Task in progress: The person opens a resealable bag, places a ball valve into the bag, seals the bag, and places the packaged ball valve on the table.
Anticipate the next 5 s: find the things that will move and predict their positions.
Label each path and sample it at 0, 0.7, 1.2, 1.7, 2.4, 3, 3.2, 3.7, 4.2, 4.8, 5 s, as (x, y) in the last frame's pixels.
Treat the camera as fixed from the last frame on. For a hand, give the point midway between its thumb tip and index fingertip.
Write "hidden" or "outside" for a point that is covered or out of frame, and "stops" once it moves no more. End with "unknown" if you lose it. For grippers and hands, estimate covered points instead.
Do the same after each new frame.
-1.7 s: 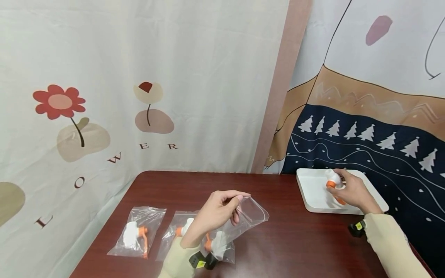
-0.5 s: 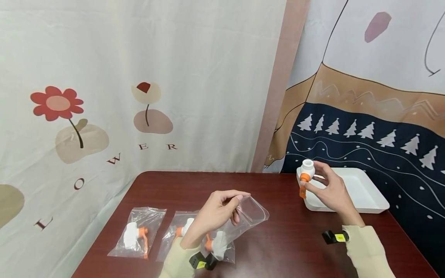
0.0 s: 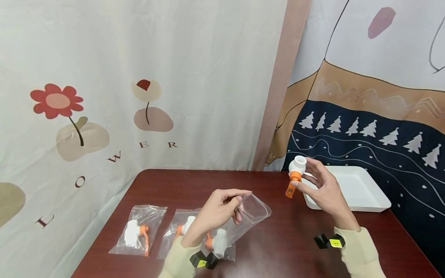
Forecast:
white ball valve with orange handle: (296, 172) (292, 174) (280, 184) (271, 192) (263, 202) (261, 208) (261, 208) (260, 210) stops
right hand: (292, 171) (289, 173) (276, 185) (266, 194) (258, 203) (255, 210) stops

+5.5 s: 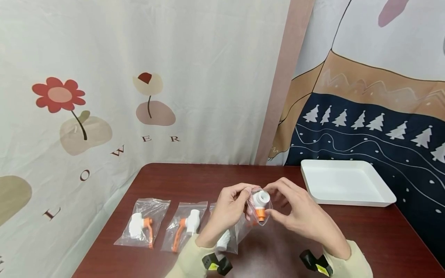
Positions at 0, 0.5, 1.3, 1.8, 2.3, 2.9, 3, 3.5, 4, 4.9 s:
white ball valve with orange handle: (261, 205) (259, 203) (261, 218) (260, 215) (271, 226) (266, 218) (266, 217) (261, 211) (262, 211) (256, 217)
clear resealable plastic bag: (251, 219) (251, 219) (261, 221) (262, 217) (271, 222) (268, 215) (267, 215) (265, 207) (264, 206) (264, 214)
left hand: (250, 190) (249, 188) (252, 190) (249, 188) (252, 201) (243, 203) (243, 203) (243, 193) (240, 192) (250, 195)
right hand: (260, 204) (253, 221) (266, 219) (262, 214) (267, 210) (278, 200) (279, 200) (278, 191) (275, 191) (264, 196)

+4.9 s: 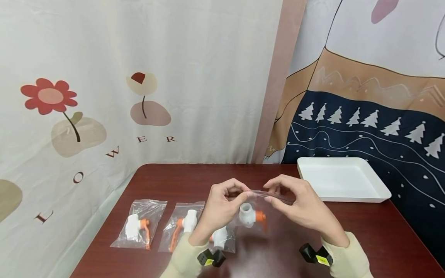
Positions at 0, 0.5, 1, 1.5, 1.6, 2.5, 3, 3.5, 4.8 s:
left hand: (246, 194) (251, 200) (253, 201) (254, 200) (254, 200) (253, 197) (249, 195) (248, 193) (241, 189)
right hand: (260, 195) (254, 203) (256, 203) (258, 202) (258, 202) (259, 200) (261, 199) (262, 198) (270, 196)

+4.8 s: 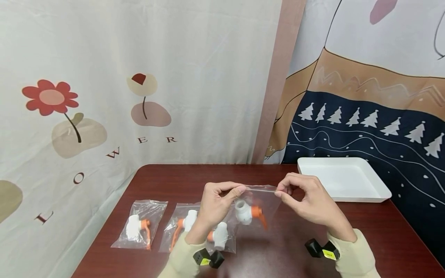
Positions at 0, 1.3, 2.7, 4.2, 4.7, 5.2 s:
white ball valve with orange handle: (250, 213) (254, 219) (250, 218) (251, 212) (258, 217) (266, 227)
clear resealable plastic bag: (256, 208) (259, 214) (256, 213) (256, 205) (260, 209) (268, 220)
left hand: (241, 189) (250, 194) (243, 190) (234, 181) (242, 193) (250, 212)
right hand: (270, 196) (260, 200) (262, 198) (258, 193) (260, 187) (268, 197)

